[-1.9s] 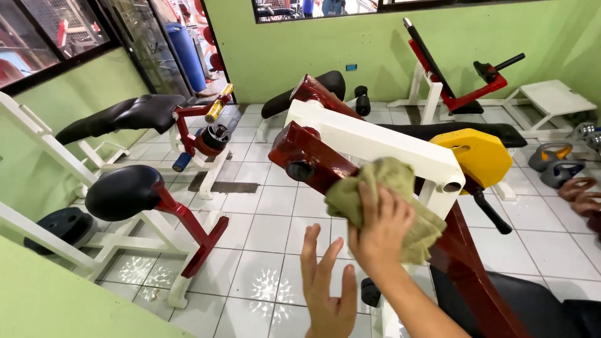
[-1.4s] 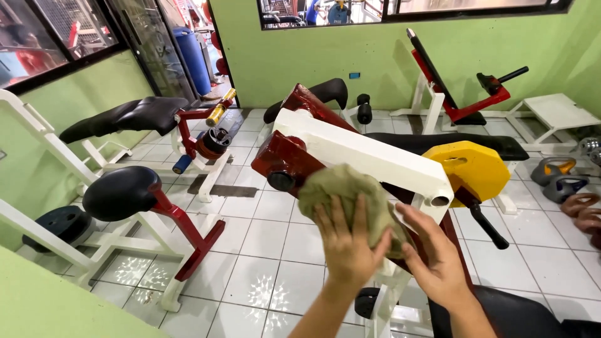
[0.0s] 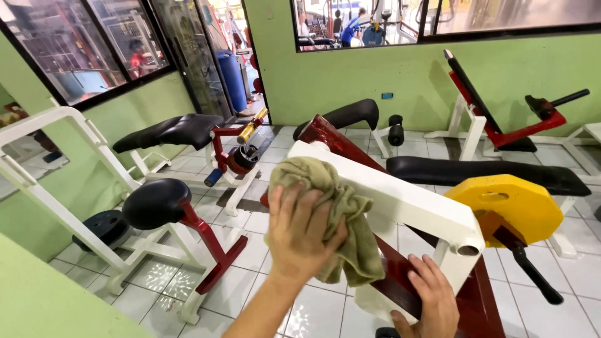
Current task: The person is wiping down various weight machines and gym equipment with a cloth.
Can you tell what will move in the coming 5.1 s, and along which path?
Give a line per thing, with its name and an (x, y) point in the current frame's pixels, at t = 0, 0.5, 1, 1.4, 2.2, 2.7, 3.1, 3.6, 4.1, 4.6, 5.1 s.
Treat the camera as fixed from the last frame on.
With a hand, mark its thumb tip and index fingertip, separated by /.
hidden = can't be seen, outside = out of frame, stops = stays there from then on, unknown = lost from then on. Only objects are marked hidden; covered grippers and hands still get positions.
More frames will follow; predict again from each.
olive green cloth: (327, 214) (330, 214) (364, 250) (325, 207) (365, 236) (337, 206) (351, 206) (383, 204) (343, 169) (336, 162) (431, 200)
left hand: (344, 213)/(334, 204) (358, 223)/(343, 208) (388, 253)/(377, 240) (340, 195)/(329, 188) (369, 233)/(367, 207) (347, 195)/(340, 176) (360, 198)/(357, 172) (394, 194)/(388, 173) (372, 204)/(354, 163) (387, 214)/(360, 169) (386, 225)/(375, 185)
right hand: (391, 307)/(412, 273) (388, 293)/(400, 255) (397, 299)/(410, 260) (387, 288)/(405, 257) (387, 286)/(406, 257) (382, 289)/(407, 260) (383, 288)/(407, 257) (371, 260)/(410, 207) (370, 204)/(365, 165) (361, 185)/(358, 158) (431, 215)/(440, 190)

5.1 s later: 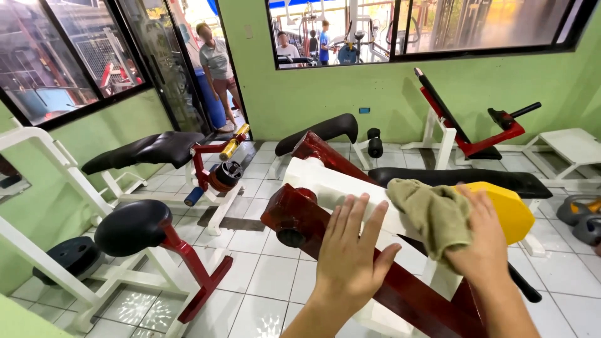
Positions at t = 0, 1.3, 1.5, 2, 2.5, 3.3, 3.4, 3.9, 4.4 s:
olive green cloth: (432, 216) (476, 267) (478, 268) (486, 294) (485, 301) outside outside outside outside
left hand: (399, 247)/(384, 206) (444, 319)/(438, 279) (448, 322)/(441, 288) (456, 325)/(450, 296) outside/(476, 317) outside outside outside outside
right hand: (434, 232)/(440, 206) (463, 283)/(480, 251) (469, 273)/(495, 258) (479, 298)/(500, 280) (490, 321)/(500, 297) outside outside outside outside

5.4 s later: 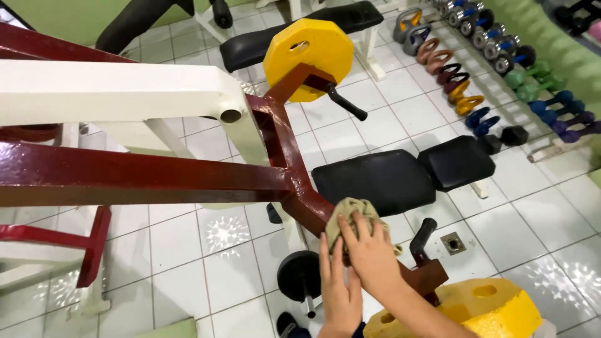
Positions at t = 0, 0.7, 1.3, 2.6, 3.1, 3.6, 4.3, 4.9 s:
olive green cloth: (357, 228) (370, 238) (365, 235) (423, 285) (409, 268) (427, 265) (407, 260) (422, 249)
left hand: (353, 268)/(339, 239) (367, 283)/(350, 251) (368, 269)/(341, 249) (384, 275)/(347, 260) (421, 281)/(390, 252) (426, 292)/(404, 260) (404, 274)/(368, 254) (425, 265)/(388, 252)
right hand: (353, 247)/(342, 214) (366, 268)/(361, 229) (376, 275)/(357, 253) (434, 295)/(400, 267) (423, 279)/(396, 255) (439, 278)/(412, 252) (414, 280)/(395, 271) (434, 255)/(413, 252)

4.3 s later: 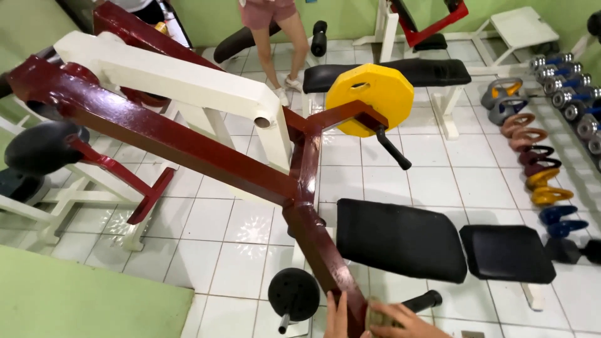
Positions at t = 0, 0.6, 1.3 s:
olive green cloth: (381, 317) (403, 314) (416, 315)
left hand: (373, 330)/(347, 296) (400, 332)/(369, 303) outside/(373, 311)
right hand: outside/(365, 323) (414, 326)/(393, 313) (430, 326)/(406, 320)

